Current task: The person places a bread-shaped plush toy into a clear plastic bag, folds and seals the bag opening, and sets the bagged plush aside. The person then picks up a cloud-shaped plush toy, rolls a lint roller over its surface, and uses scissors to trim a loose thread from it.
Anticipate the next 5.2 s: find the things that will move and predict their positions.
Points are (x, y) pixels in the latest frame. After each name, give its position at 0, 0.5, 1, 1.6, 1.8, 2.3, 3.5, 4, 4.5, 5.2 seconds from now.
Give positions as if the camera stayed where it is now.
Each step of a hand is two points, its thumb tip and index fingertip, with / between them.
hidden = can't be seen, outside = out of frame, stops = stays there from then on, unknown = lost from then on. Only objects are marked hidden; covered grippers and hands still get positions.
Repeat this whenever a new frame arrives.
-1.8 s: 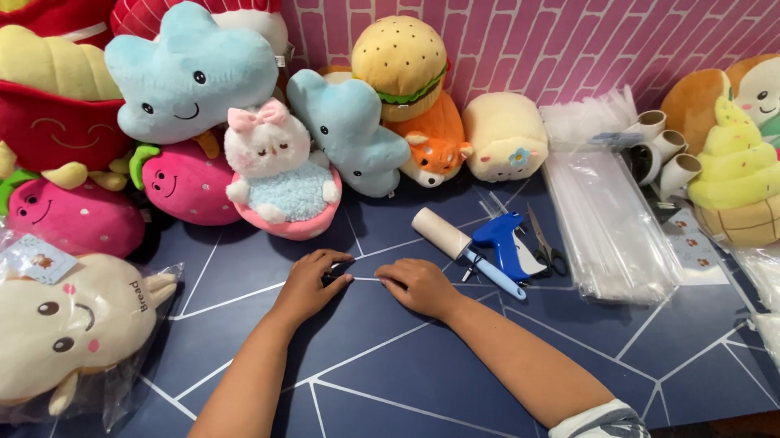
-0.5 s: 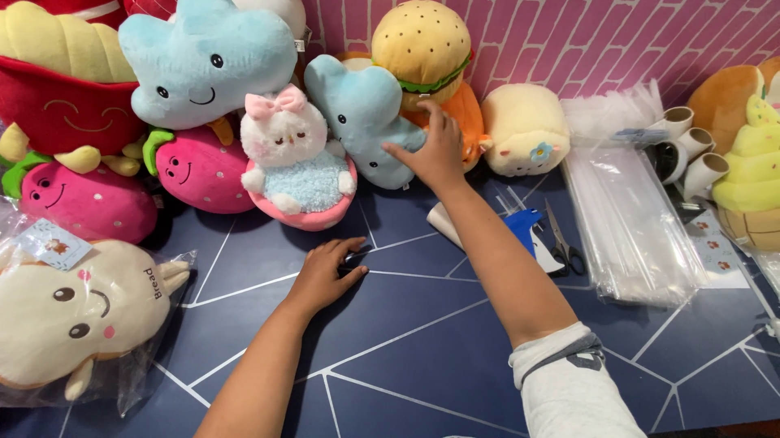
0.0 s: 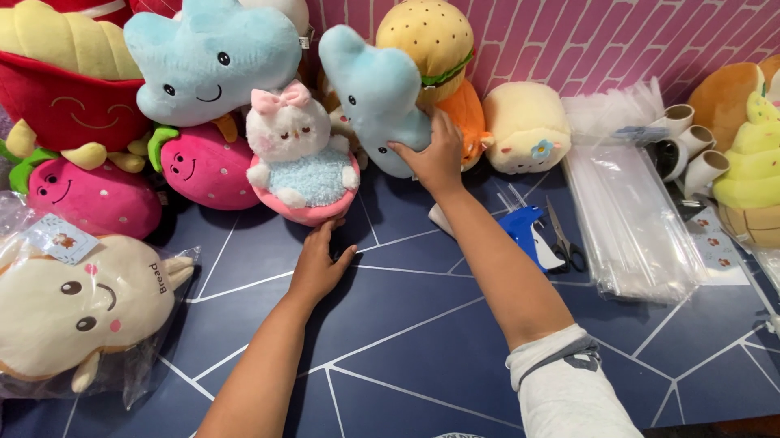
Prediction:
light blue cloud plush with orange legs: (378, 100) (447, 229) (422, 353) (405, 299) (396, 274) (409, 280) (398, 281) (407, 283) (407, 284) (391, 274)
lint roller with light blue handle: (441, 219) (441, 219) (441, 219) (477, 218) (441, 245) (447, 240) (521, 198) (457, 233) (430, 267) (445, 232)
blue tagging gun: (529, 234) (529, 234) (529, 234) (529, 234) (529, 234) (529, 234) (542, 222) (527, 208) stops
left hand: (355, 249)/(339, 218) (350, 240)/(343, 226) (399, 333)/(400, 283) (375, 266)/(362, 267) (367, 256)/(354, 258) (363, 258)/(361, 265) (349, 252)/(347, 260) (365, 271)/(363, 274) (360, 266)/(361, 272) (337, 249)/(341, 260)
right hand: (389, 144)/(423, 104) (490, 262)/(498, 203) (462, 291)/(456, 274) (507, 276)/(511, 256) (478, 295)/(486, 277) (473, 293)/(488, 289) (539, 252)/(542, 258) (484, 284)/(497, 279) (466, 301)/(476, 299) (462, 284)/(478, 289)

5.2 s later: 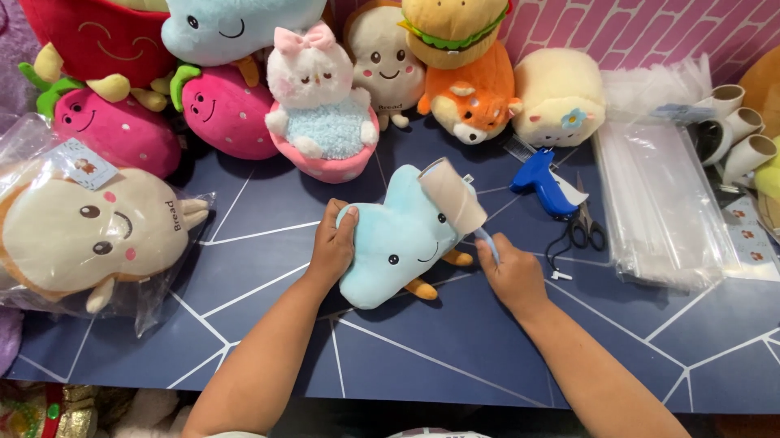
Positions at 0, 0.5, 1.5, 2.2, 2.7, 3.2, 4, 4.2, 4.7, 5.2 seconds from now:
light blue cloud plush with orange legs: (400, 237) (396, 235) (397, 234) (414, 242) (405, 235) (403, 231) (444, 249) (447, 275) (429, 286) (408, 228)
lint roller with light blue handle: (459, 206) (459, 208) (446, 234) (476, 192) (452, 212) (475, 196) (529, 176) (504, 184) (503, 181) (435, 244)
left hand: (348, 208)/(351, 219) (346, 202)/(349, 214) (346, 205)/(349, 214) (389, 237)/(386, 233) (353, 204)/(359, 212) (344, 204)/(350, 213) (426, 322)/(424, 289) (419, 285)/(420, 252) (406, 283)/(399, 261) (384, 231)/(361, 218)
right hand: (472, 254)/(488, 261) (474, 252)/(490, 261) (478, 261)/(495, 270) (490, 241)/(505, 256) (471, 256)/(489, 267) (485, 243)/(503, 255) (543, 213)/(526, 239) (525, 219)/(513, 234) (519, 217)/(506, 231) (468, 266)/(478, 260)

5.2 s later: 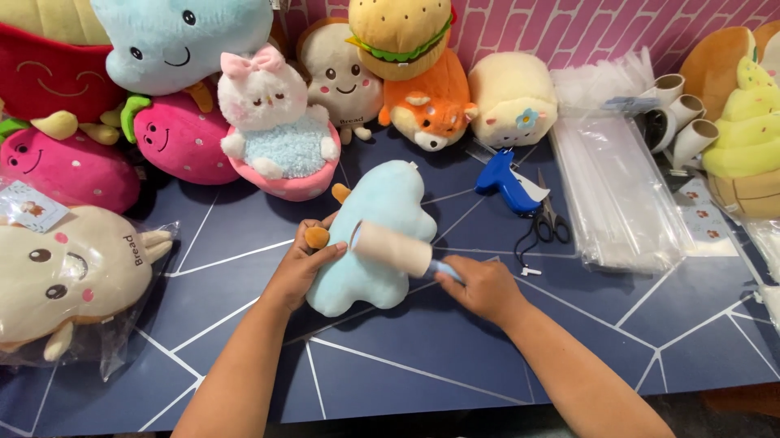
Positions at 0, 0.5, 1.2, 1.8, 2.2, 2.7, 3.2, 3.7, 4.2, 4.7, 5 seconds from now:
light blue cloud plush with orange legs: (373, 240) (374, 231) (391, 236) (393, 255) (390, 258) (388, 262) (387, 292) (386, 299) (389, 305) (407, 329) (410, 330)
lint roller with light blue handle: (403, 253) (422, 235) (461, 194) (453, 190) (448, 196) (471, 190) (458, 201) (446, 206) (442, 204) (436, 218) (432, 221)
left hand: (349, 245)/(326, 234) (355, 260)/(320, 245) (374, 280)/(337, 264) (373, 262)/(366, 240) (365, 263)/(364, 246) (341, 246)/(341, 246) (311, 222)/(295, 211) (361, 256)/(362, 247) (316, 223)/(328, 236) (336, 240)/(333, 215) (380, 244)/(378, 212)
right hand: (437, 272)/(447, 264) (452, 264)/(464, 264) (479, 244)/(492, 246) (435, 255)/(459, 251) (424, 266)/(445, 260) (430, 270)/(458, 259) (430, 287)/(456, 272) (431, 288)/(456, 274) (433, 290)/(456, 275) (449, 305)/(468, 283) (447, 305)/(462, 279)

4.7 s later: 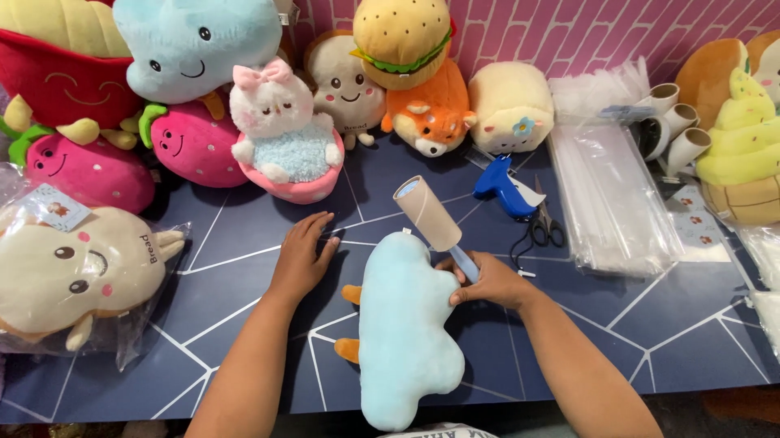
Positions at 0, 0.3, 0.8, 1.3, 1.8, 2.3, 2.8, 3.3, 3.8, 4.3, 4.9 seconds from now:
light blue cloud plush with orange legs: (406, 328) (409, 329) (409, 330) (403, 331) (404, 333) (381, 224) (383, 221) (395, 223) (388, 239) stops
lint roller with light blue handle: (435, 223) (431, 225) (432, 225) (426, 226) (440, 218) (409, 254) (409, 245) (404, 246) (387, 276) (411, 242) (406, 255)
left hand: (339, 243)/(337, 218) (381, 247)/(380, 216) (362, 242)/(329, 215) (186, 405)/(131, 413) (392, 287)/(382, 260) (359, 244)/(332, 224) (373, 260)/(335, 213) (361, 260)/(341, 236) (331, 272)/(338, 230) (336, 272)/(337, 233) (347, 274)/(333, 222)
right hand: (447, 306)/(464, 285) (444, 306)/(459, 281) (444, 308)/(457, 282) (447, 303)/(459, 282) (439, 290)/(455, 279) (446, 267)/(456, 262) (442, 271)/(457, 274) (437, 274)/(451, 277) (426, 289)/(442, 289) (437, 271)/(454, 282) (438, 275)/(458, 287)

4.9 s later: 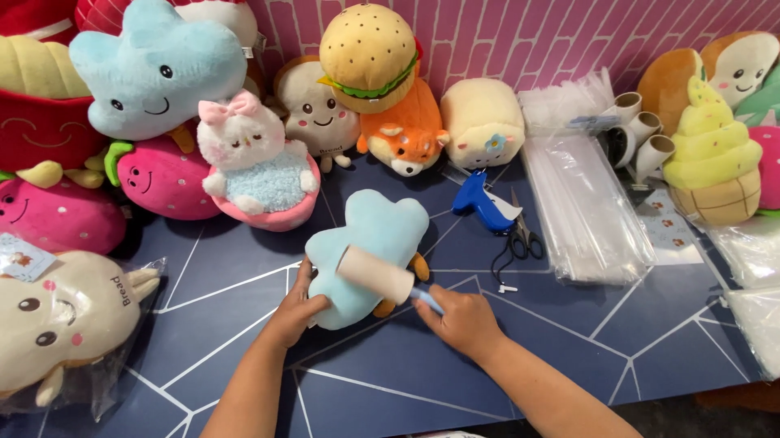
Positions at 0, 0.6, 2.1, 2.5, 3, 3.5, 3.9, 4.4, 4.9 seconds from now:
light blue cloud plush with orange legs: (367, 258) (374, 257) (362, 243) (363, 252) (368, 256) (387, 263) (385, 284) (375, 267) (374, 246)
lint roller with light blue handle: (386, 279) (394, 261) (363, 302) (439, 214) (431, 223) (463, 205) (438, 217) (411, 244) (379, 278)
left hand: (328, 303)/(312, 248) (345, 311)/(328, 244) (323, 283)/(313, 244) (321, 293)/(312, 252) (337, 306)/(322, 242) (338, 312)/(364, 287) (353, 301)/(320, 250) (359, 298)/(333, 257) (355, 300)/(328, 253)
right hand: (419, 297)/(440, 307) (421, 288)/(442, 296) (402, 311)/(424, 313) (450, 247)/(463, 266) (446, 262)/(465, 276) (470, 240)/(461, 266) (456, 246)/(453, 262) (441, 271)/(456, 272) (416, 299)/(436, 304)

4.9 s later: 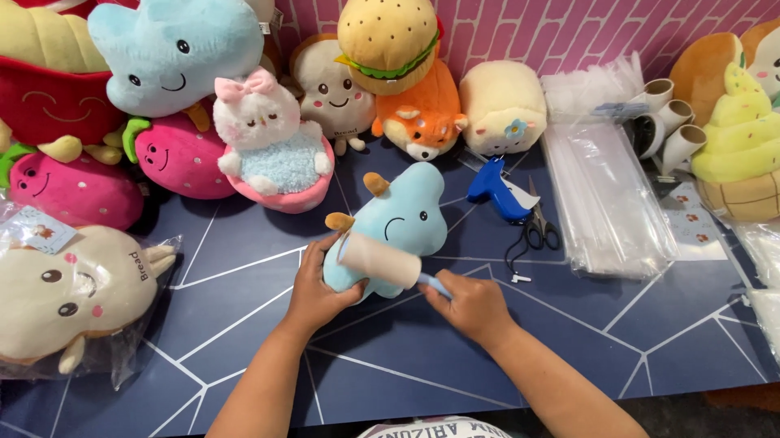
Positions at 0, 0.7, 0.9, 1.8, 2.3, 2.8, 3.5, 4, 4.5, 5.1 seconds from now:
light blue cloud plush with orange legs: (386, 231) (380, 240) (381, 236) (377, 229) (380, 227) (377, 227) (383, 231) (389, 230) (402, 234) (419, 268)
lint roller with light blue handle: (390, 264) (414, 233) (368, 298) (390, 279) (389, 284) (394, 266) (440, 209) (444, 209) (442, 220) (464, 205)
left hand: (365, 284)/(340, 237) (330, 245)/(338, 232) (329, 243)/(337, 232) (322, 254)/(325, 231) (327, 257)/(339, 223) (327, 260)/(338, 226) (332, 264)/(345, 229) (342, 272)/(361, 238) (357, 280)/(380, 255) (389, 310)/(385, 299)
right hand: (426, 285)/(447, 291) (433, 272)/(453, 280) (407, 307)/(430, 308) (425, 291)/(450, 295) (425, 291)/(449, 294) (426, 281)/(450, 288) (449, 248)/(468, 262) (458, 248)/(476, 262) (459, 254)/(482, 270) (451, 246)/(446, 247)

